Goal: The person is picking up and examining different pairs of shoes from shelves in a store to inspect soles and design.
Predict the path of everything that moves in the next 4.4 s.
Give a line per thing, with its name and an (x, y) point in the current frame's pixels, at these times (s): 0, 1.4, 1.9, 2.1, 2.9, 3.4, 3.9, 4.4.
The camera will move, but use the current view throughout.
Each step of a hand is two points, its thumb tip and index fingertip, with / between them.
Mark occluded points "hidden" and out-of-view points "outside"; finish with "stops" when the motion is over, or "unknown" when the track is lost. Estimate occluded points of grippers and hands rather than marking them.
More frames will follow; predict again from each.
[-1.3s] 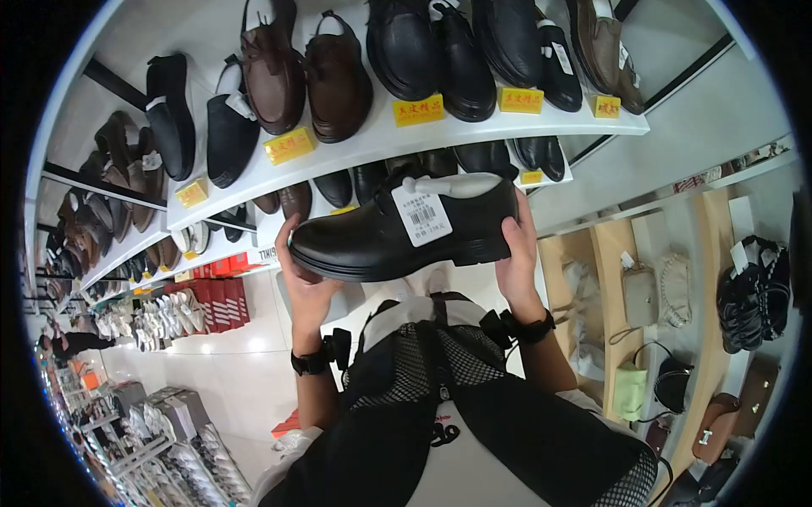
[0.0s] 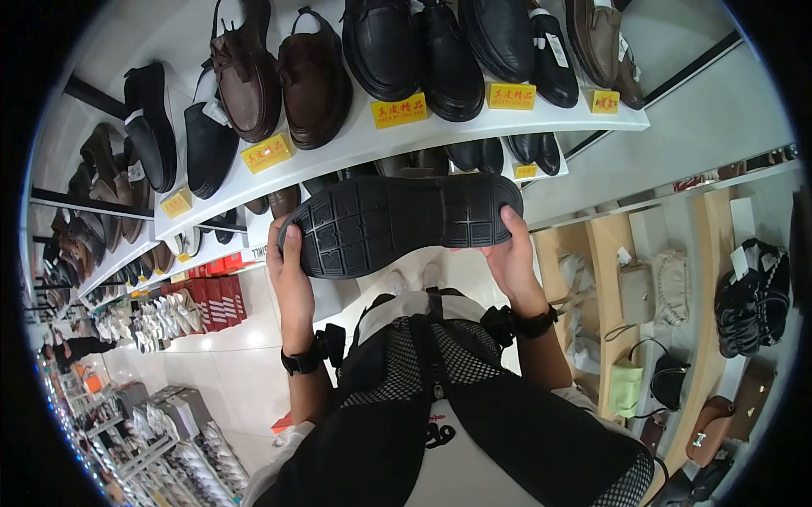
black leather lace-up shoe with white tag: (400, 223) (401, 228) (394, 234) (395, 240) (447, 222) (393, 208) (373, 200) (377, 200)
left hand: (289, 224)/(291, 208) (293, 235)/(300, 218) (331, 233)/(295, 210) (284, 244)/(277, 222) (373, 281)/(369, 218) (410, 298)/(376, 219) (390, 272)/(357, 218) (392, 272)/(360, 219)
right hand: (507, 202)/(475, 188) (494, 224)/(483, 189) (449, 272)/(482, 188) (446, 281)/(500, 187) (534, 211)/(516, 169) (422, 309)/(438, 202) (392, 289)/(409, 209) (399, 286)/(408, 212)

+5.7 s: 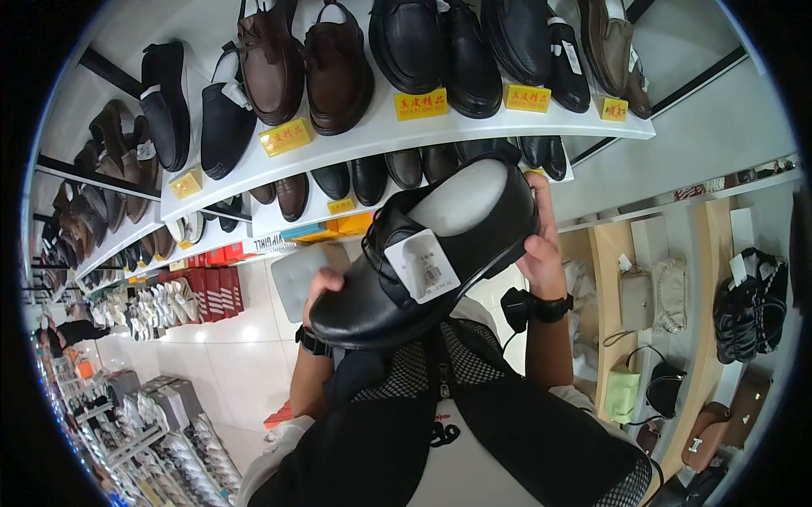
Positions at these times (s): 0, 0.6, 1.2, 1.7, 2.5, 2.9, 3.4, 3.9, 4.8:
black leather lace-up shoe with white tag: (425, 256) (411, 217) (409, 228) (407, 228) (398, 220) (417, 225) (482, 239) (454, 235) (773, 201)
left hand: (335, 276)/(381, 257) (296, 247)/(330, 218) (280, 211)/(307, 206) (283, 213)/(311, 222) (277, 229)/(297, 207) (314, 242)/(306, 201) (431, 325)/(436, 299) (448, 313)/(428, 201) unknown
right hand: (526, 233)/(522, 171) (513, 203)/(529, 156) (523, 199)/(489, 180) (518, 193)/(476, 178) (496, 220)/(504, 166) (521, 227)/(535, 167) (579, 202)/(536, 168) (524, 189)/(487, 169) (724, 297)/(723, 196)

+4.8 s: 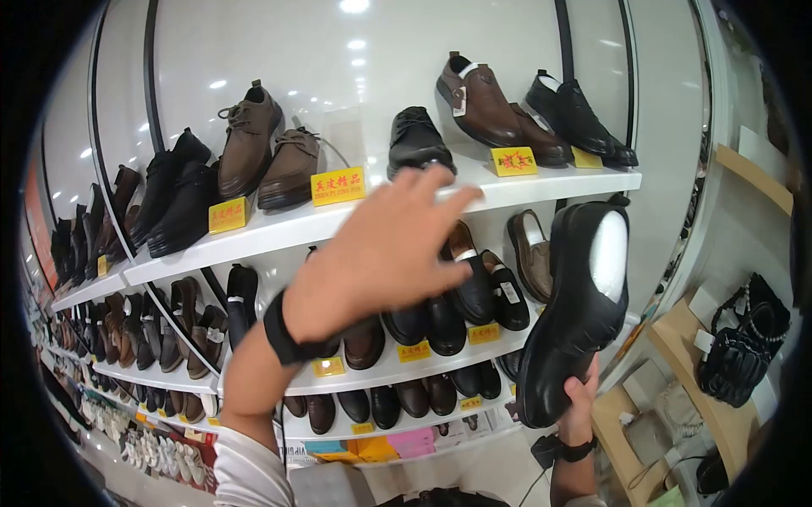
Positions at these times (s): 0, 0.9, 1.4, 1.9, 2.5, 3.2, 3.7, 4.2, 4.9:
black leather lace-up shoe with white tag: (574, 311) (533, 319) (525, 314) (424, 162) (382, 153) (246, 270) (246, 270) hidden hidden
black leather lace-up shoe: (419, 142) (418, 127) (411, 120) (263, 52) (266, 119) (366, 192) (471, 390) (425, 415) (425, 418)
left hand: (458, 260)/(473, 193) (433, 168)/(456, 147) (400, 116)/(417, 85) (221, 91)/(215, 38) (197, 181)/(188, 133) (285, 258)/(252, 217) (424, 433)/(430, 446) (443, 457)/(447, 457) (361, 411)/(374, 384)
right hand: (572, 378)/(578, 328) (590, 389)/(545, 328) (584, 367)/(540, 300) (480, 153)/(447, 171) (402, 134)/(411, 130) (479, 198)/(508, 128) (519, 356)/(565, 324) (448, 418)/(460, 400) (431, 412)/(425, 383)

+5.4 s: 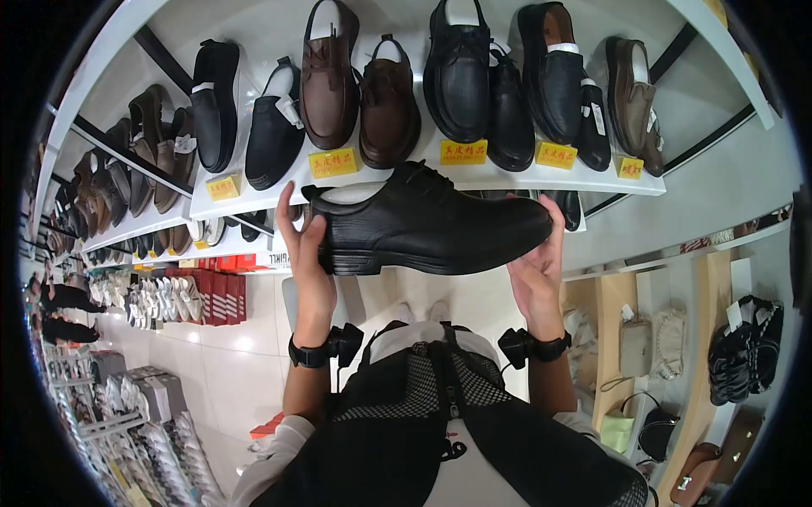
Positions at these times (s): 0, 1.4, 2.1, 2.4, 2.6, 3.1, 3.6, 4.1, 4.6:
black leather lace-up shoe: (425, 228) (437, 230) (440, 241) (437, 235) (432, 233) (426, 234) (429, 242) stops
left hand: (316, 216)/(302, 180) (339, 253)/(325, 205) (395, 304)/(343, 215) (348, 279)/(330, 209) (325, 267)/(320, 204) (296, 260)/(326, 204) (303, 278)/(345, 236) (302, 270)/(334, 240) (310, 275)/(334, 237)
right hand: (510, 258)/(544, 189) (531, 253)/(551, 199) (545, 242)/(534, 200) (537, 250)/(544, 202) (512, 262)/(547, 201) (507, 262)/(532, 219) (534, 226)/(521, 217) (537, 231)/(524, 218) (541, 233)/(524, 219)

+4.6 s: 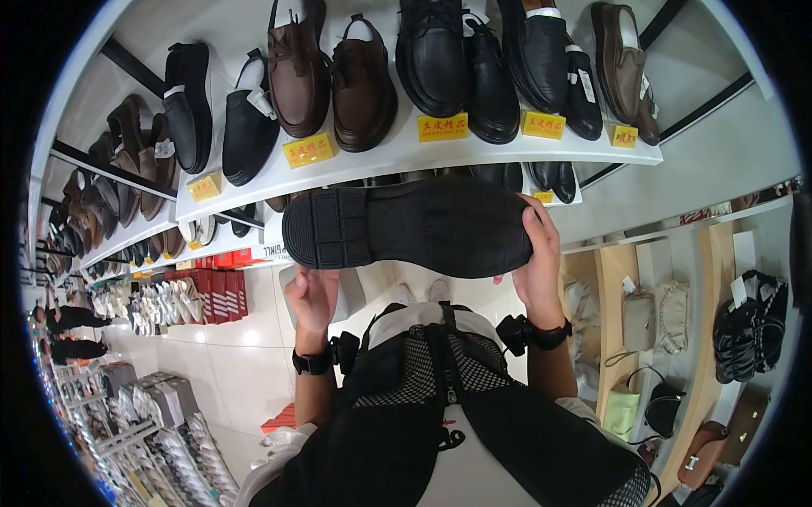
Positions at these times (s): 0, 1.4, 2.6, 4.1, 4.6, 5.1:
black leather lace-up shoe: (409, 228) (415, 231) (371, 217) (448, 189) (445, 193) (444, 201)
left hand: (290, 269)/(312, 227) (316, 271)/(299, 199) (270, 213)/(304, 174) (435, 281)/(394, 184) (433, 291)/(391, 185) (436, 292)/(396, 188)
right hand: (527, 208)/(509, 194) (552, 210)/(511, 197) (456, 267)/(439, 213) (444, 283)/(480, 183) (441, 289)/(475, 186) (443, 288)/(475, 190)

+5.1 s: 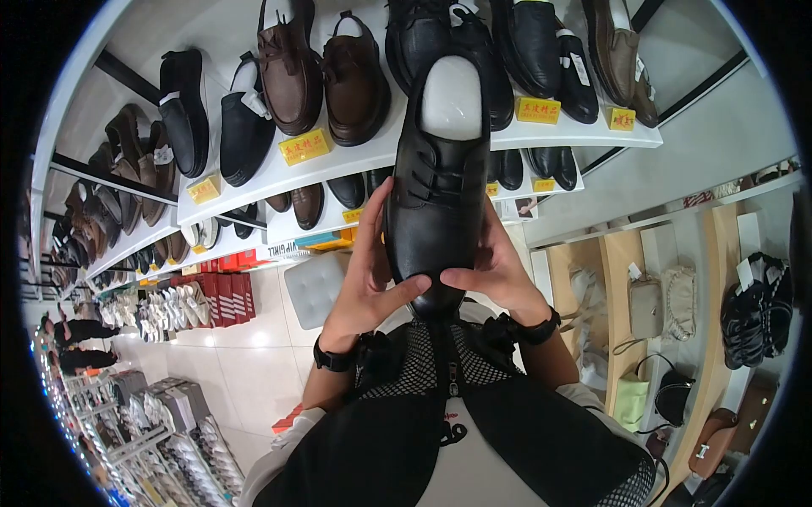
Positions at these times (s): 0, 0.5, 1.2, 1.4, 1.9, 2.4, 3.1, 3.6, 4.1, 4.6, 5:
black leather lace-up shoe: (438, 188) (438, 189) (441, 217) (442, 211) (415, 214) (407, 217) (369, 203) hidden hidden hidden hidden
left hand: (432, 279)/(389, 177) (434, 288)/(388, 182) (321, 239)/(309, 167) (331, 240)/(303, 184) (268, 236)/(287, 186) (249, 238)/(286, 189) (148, 305)/(132, 174) unknown
right hand: (440, 276)/(470, 176) (445, 275)/(469, 180) (555, 227)/(497, 233) (534, 210)/(493, 200) (526, 239)/(506, 193) (536, 206)/(487, 201) (599, 250)/(624, 216) unknown

